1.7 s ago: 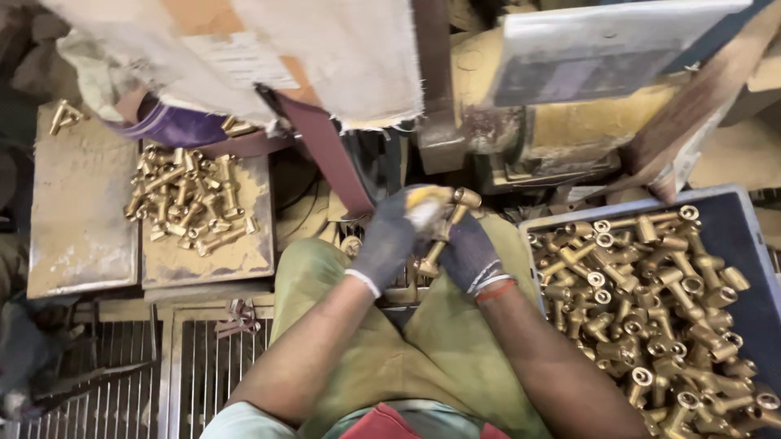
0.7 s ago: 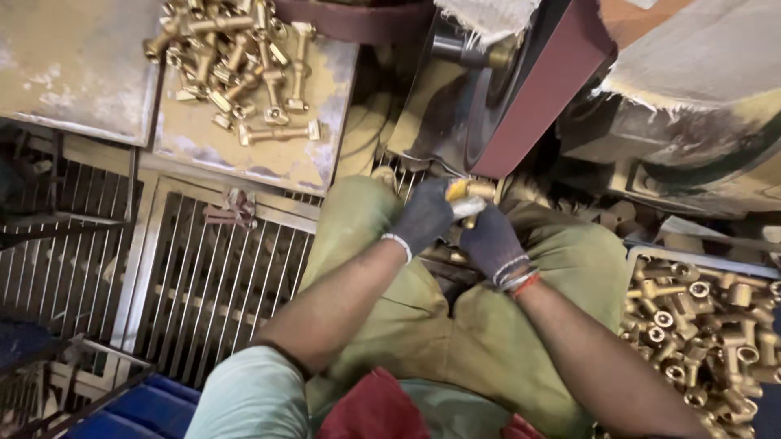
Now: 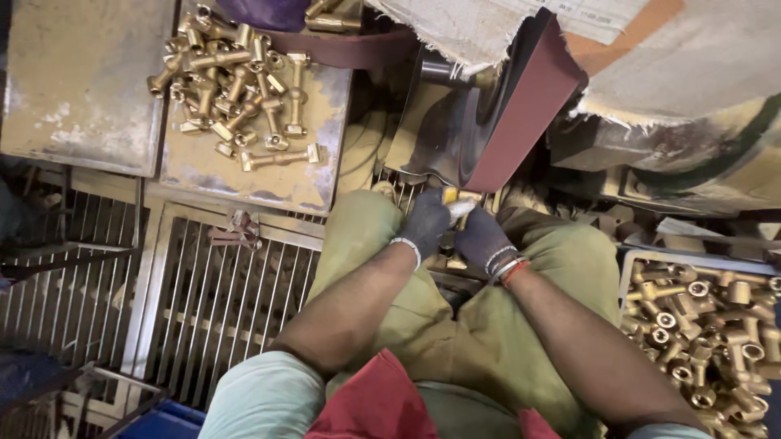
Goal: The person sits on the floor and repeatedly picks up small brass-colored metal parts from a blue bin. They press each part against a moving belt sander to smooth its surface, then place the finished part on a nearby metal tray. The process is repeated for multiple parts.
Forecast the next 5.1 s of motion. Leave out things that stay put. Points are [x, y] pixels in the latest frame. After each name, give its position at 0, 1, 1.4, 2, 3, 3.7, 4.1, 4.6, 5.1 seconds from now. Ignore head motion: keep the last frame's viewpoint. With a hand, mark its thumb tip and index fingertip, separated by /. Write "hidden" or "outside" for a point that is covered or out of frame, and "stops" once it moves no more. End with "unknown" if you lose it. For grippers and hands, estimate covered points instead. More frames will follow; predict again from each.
brass pipe fitting: [464, 223] [459, 235] [462, 228] [466, 229] [461, 235] [458, 243] [473, 245] [472, 233] [464, 229]
left hand: [471, 203]/[475, 197] [461, 207]/[471, 203] [454, 195]/[462, 196] [458, 216]/[454, 194] [453, 200]/[461, 199] [454, 211]/[460, 207] [469, 205]/[473, 203] [473, 206]/[480, 206] [460, 198]/[469, 199]
right hand: [451, 235]/[452, 223] [445, 249]/[442, 227] [452, 255]/[441, 232] [456, 244]/[452, 233] [441, 236]/[441, 230] [443, 257]/[441, 236] [453, 241]/[449, 227] [448, 246]/[454, 218] [459, 231]/[451, 218]

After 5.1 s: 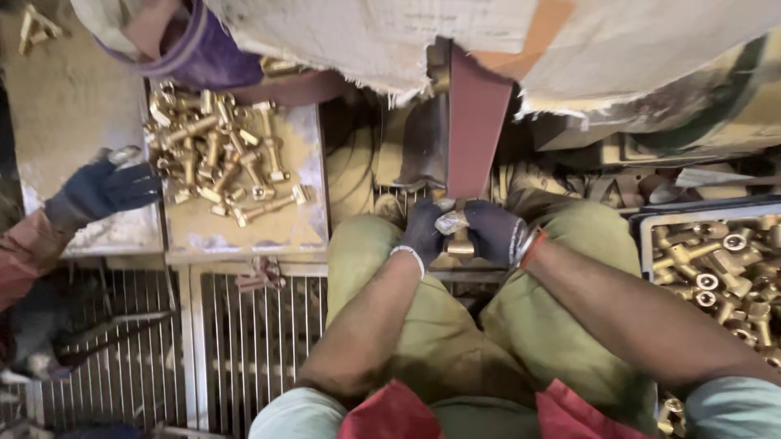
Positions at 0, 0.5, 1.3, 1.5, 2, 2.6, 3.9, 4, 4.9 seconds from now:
brass pipe fitting: [460, 232] [475, 250] [467, 236] [463, 236] [461, 228] [462, 234] [496, 347] [519, 352] [496, 192]
left hand: [451, 200]/[461, 200] [460, 230]/[457, 209] [464, 211]/[465, 196] [460, 206]/[466, 200] [455, 202]/[461, 201] [452, 206]/[453, 197] [455, 348]/[487, 303] [466, 339]/[484, 297] [461, 212]/[467, 210]
right hand: [454, 236]/[444, 223] [461, 277]/[461, 248] [452, 256]/[454, 242] [451, 266]/[442, 251] [458, 244]/[456, 239] [454, 247]/[453, 231] [506, 358]/[489, 339] [526, 348]/[510, 336] [505, 171]/[492, 194]

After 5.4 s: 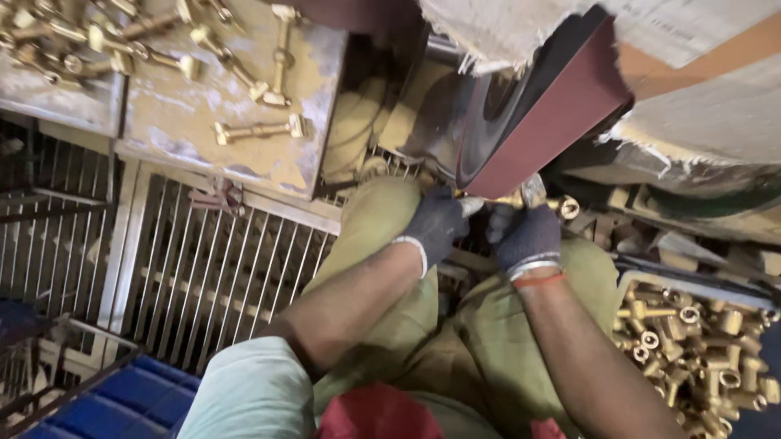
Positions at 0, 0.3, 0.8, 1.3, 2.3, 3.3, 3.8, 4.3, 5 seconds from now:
brass pipe fitting: [519, 202] [522, 233] outside [514, 213] [539, 317] [395, 334] [522, 389] [531, 370] [492, 207]
left hand: [473, 206]/[473, 203] [484, 208]/[485, 208] [489, 329]/[510, 294] [477, 221]/[479, 218] [473, 289]/[488, 245] [385, 272]/[397, 253] [470, 278]/[472, 233] [488, 325]/[504, 268] [476, 204]/[480, 206]
right hand: [536, 187]/[515, 194] [541, 202]/[524, 206] [603, 348]/[573, 296] [523, 180]/[509, 195] [560, 275]/[533, 261] [520, 333]/[527, 291] [552, 302]/[524, 287] [540, 315]/[551, 291] [520, 177]/[505, 189]

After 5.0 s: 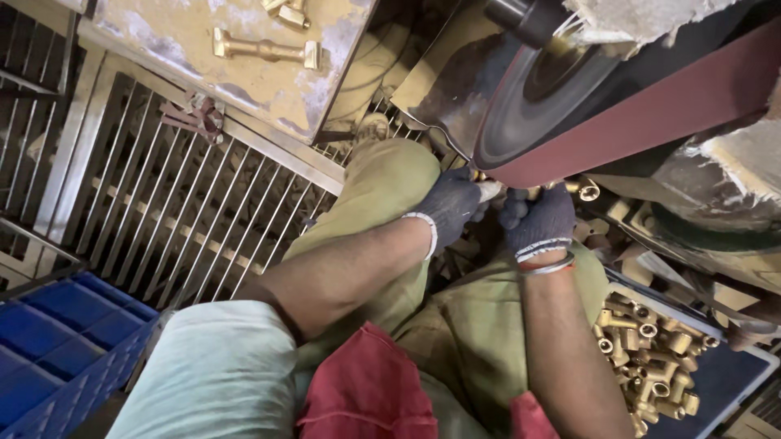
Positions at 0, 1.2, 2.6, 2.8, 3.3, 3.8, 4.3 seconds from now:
brass pipe fitting: [535, 187] [623, 342] [571, 241] [582, 361] [312, 103] outside outside
left hand: [497, 184]/[500, 186] [517, 289]/[533, 265] [510, 235]/[521, 206] [498, 316]/[539, 256] [320, 85]/[331, 93] [373, 170]/[393, 148] [377, 188]/[393, 156]
right hand: [549, 166]/[531, 174] [645, 317]/[591, 272] [612, 225]/[560, 210] [608, 368]/[559, 281] [580, 302]/[586, 289] [668, 358]/[678, 356] [631, 269]/[656, 284]

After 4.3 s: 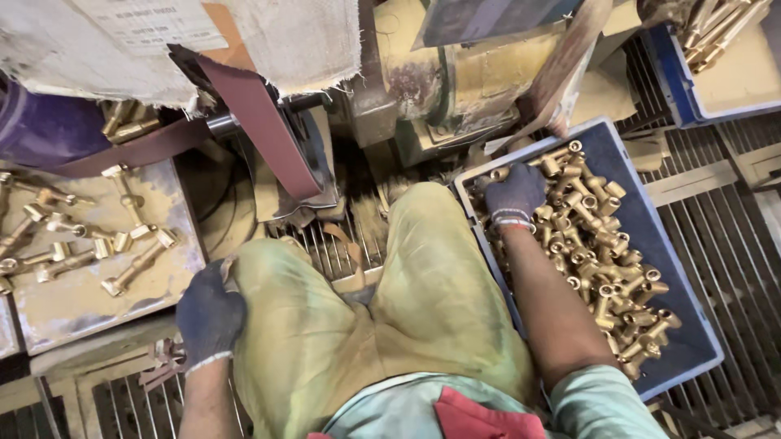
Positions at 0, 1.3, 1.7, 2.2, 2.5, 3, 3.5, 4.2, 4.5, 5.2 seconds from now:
brass pipe fitting: [503, 176] [330, 241] [339, 240] [341, 231] [339, 234] [335, 244] [331, 247] [337, 242] [336, 252] [341, 290]
left hand: [227, 288]/[226, 260] [314, 222]/[320, 202] [334, 215]/[340, 209] [331, 205]/[340, 200] [331, 212]/[333, 201] [329, 218]/[335, 211] [315, 225]/[318, 212] [326, 217]/[336, 222] [325, 228]/[334, 221] [325, 267]/[333, 236]
right hand: [481, 181]/[506, 175] [323, 269]/[319, 237] [318, 263]/[315, 245] [323, 247]/[324, 246] [332, 247]/[325, 224] [317, 271]/[312, 251] [325, 262]/[314, 234] [314, 255]/[313, 249] [327, 275]/[322, 257] [347, 319]/[327, 311]

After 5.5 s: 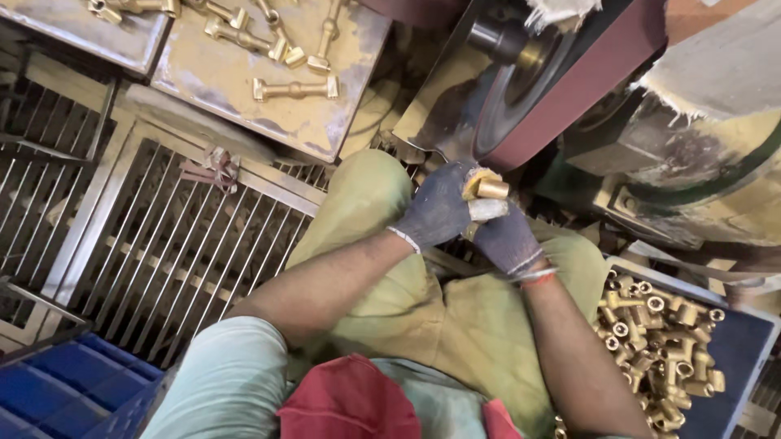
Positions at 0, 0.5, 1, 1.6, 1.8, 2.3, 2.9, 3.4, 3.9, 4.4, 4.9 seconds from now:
brass pipe fitting: [487, 210] [462, 203] [466, 203] [463, 209] [468, 208] [469, 206] [461, 208] [463, 210] [492, 215] [619, 249] [544, 161]
left hand: [497, 212]/[491, 187] [467, 176]/[473, 176] [464, 167]/[466, 170] [464, 173]/[463, 180] [467, 172]/[467, 177] [480, 176]/[487, 173] [468, 175]/[466, 169] [468, 180]/[468, 172] [490, 186]/[500, 163] [531, 258]/[549, 209] [506, 173]/[507, 172]
right hand: [460, 223]/[463, 201] [442, 211]/[433, 188] [453, 199]/[445, 185] [449, 205]/[441, 198] [453, 201]/[446, 195] [445, 219]/[454, 186] [443, 220]/[438, 200] [449, 222]/[449, 199] [466, 243]/[465, 223] [623, 294]/[579, 231] [551, 138]/[535, 151]

